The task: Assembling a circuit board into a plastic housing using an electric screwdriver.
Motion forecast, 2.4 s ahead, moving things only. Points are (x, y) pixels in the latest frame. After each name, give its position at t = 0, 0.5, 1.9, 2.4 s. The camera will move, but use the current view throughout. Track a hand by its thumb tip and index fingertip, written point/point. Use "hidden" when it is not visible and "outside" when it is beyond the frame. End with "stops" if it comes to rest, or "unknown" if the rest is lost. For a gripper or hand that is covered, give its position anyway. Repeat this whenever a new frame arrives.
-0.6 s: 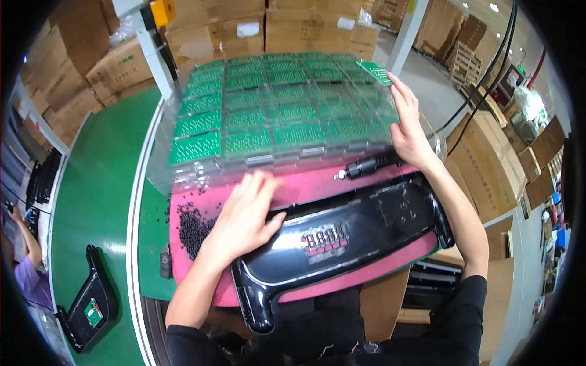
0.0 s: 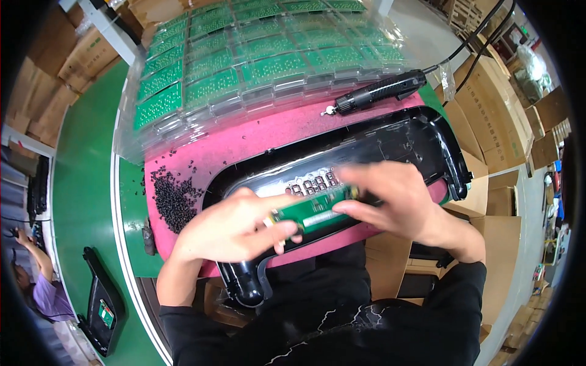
green circuit board: (313, 210) (328, 218) (311, 184) (311, 182)
left hand: (291, 223)/(307, 209) (290, 248)/(301, 192) (284, 226)/(279, 175) (284, 221)/(281, 173)
right hand: (343, 207)/(343, 168) (367, 205)/(354, 186) unknown

